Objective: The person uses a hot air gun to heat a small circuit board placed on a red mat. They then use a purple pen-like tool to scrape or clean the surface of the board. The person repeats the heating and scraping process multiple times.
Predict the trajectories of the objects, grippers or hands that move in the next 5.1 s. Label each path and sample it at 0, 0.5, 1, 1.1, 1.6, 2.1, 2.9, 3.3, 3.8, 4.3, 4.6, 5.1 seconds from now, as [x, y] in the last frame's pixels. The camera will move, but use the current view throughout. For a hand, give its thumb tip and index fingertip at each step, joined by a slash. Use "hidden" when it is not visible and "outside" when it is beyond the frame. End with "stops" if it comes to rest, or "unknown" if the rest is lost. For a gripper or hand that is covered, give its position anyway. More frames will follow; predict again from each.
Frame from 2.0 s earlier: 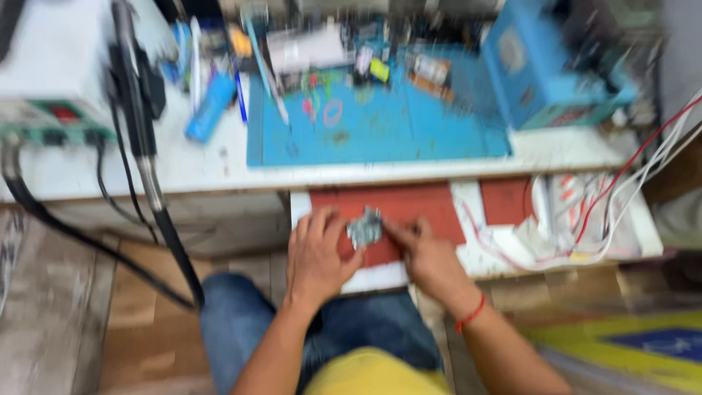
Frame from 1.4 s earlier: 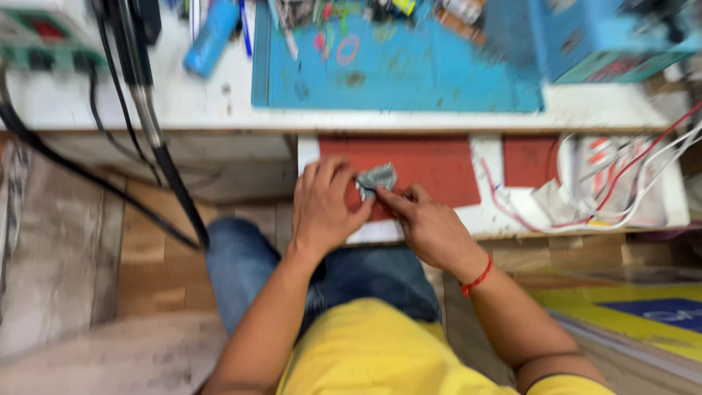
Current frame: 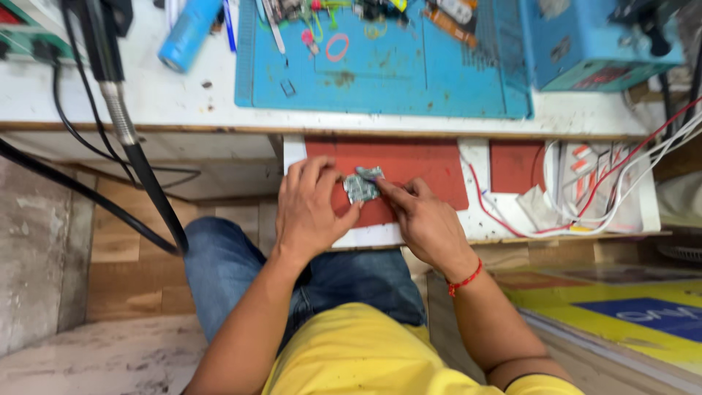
purple toothbrush: [387, 189] [387, 200] [387, 196] [399, 183] [398, 179] [393, 192] [395, 184] [383, 205] [387, 198] [393, 192] [397, 186] [388, 198]

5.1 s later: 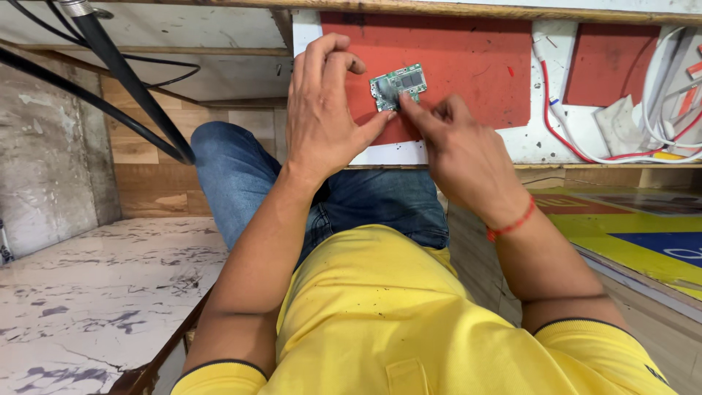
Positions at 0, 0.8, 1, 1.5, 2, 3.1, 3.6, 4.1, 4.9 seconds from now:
purple toothbrush: [418, 114] [428, 93] [426, 102] [410, 117] [419, 116] [426, 106] [417, 108] [419, 118] [425, 103]
left hand: [386, 115]/[360, 73] [383, 119]/[362, 83] [380, 120]/[360, 86] [379, 125]/[358, 93] [382, 118]/[361, 85] [385, 117]/[362, 89] [385, 117]/[361, 92] [382, 116]/[372, 82] [383, 117]/[370, 86]
right hand: [433, 135]/[404, 96] [432, 125]/[411, 84] [436, 126]/[414, 85] [429, 134]/[407, 102] [440, 127]/[409, 90] [443, 126]/[413, 90] [444, 120]/[411, 82] [438, 126]/[412, 89] [442, 130]/[416, 91]

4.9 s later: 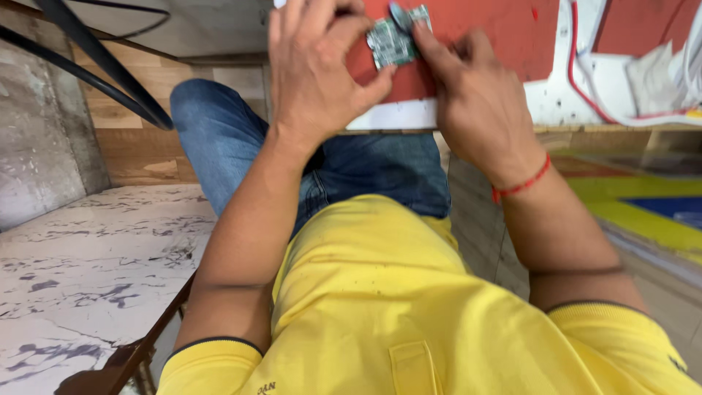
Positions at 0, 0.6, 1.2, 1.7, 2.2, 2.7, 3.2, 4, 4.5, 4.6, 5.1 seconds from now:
purple toothbrush: [431, 48] [461, 21] [421, 69] [418, 66] [429, 50] [423, 56] [426, 68] [418, 65] [421, 82] [438, 44] [438, 65]
small green circuit board: [398, 37] [400, 22] [400, 27] [401, 29] [405, 24] [405, 28] [400, 26] [396, 28] [400, 52] [392, 53] [391, 61]
left hand: [383, 68]/[366, 30] [381, 62]/[366, 21] [381, 65]/[351, 21] [384, 67]/[354, 25] [384, 64]/[357, 30] [383, 70]/[356, 28] [381, 68]/[351, 32] [382, 75]/[353, 22] [381, 89]/[353, 51] [382, 93]/[353, 58] [385, 97]/[352, 49]
right hand: [451, 80]/[420, 34] [467, 66]/[426, 19] [451, 71]/[418, 30] [445, 75]/[414, 30] [453, 63]/[422, 18] [446, 66]/[418, 24] [454, 77]/[422, 38] [440, 85]/[409, 43] [449, 85]/[413, 37] [456, 81]/[416, 36] [449, 92]/[415, 50]

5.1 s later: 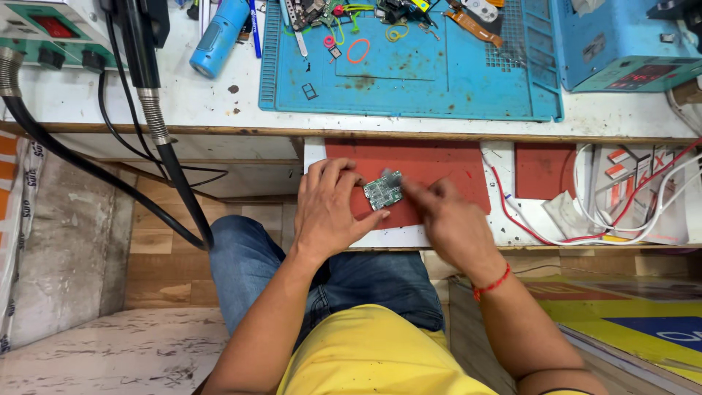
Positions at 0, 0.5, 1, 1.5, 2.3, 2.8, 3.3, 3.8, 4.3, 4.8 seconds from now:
small green circuit board: [384, 191] [383, 189] [384, 187] [384, 186] [383, 185] [384, 184] [386, 183] [384, 190] [382, 183] [366, 199]
left hand: [380, 213]/[359, 183] [377, 210]/[358, 185] [379, 207]/[361, 184] [379, 206]/[360, 182] [379, 206]/[360, 184] [378, 205]/[360, 185] [378, 207]/[360, 188] [376, 204]/[358, 184] [376, 205]/[359, 183] [385, 232]/[360, 193]
right hand: [423, 211]/[399, 185] [425, 214]/[398, 184] [425, 205]/[404, 181] [422, 207]/[399, 183] [426, 208]/[402, 182] [434, 209]/[407, 183] [435, 210]/[406, 182] [429, 210]/[404, 185] [419, 206]/[393, 183] [429, 196]/[429, 172]

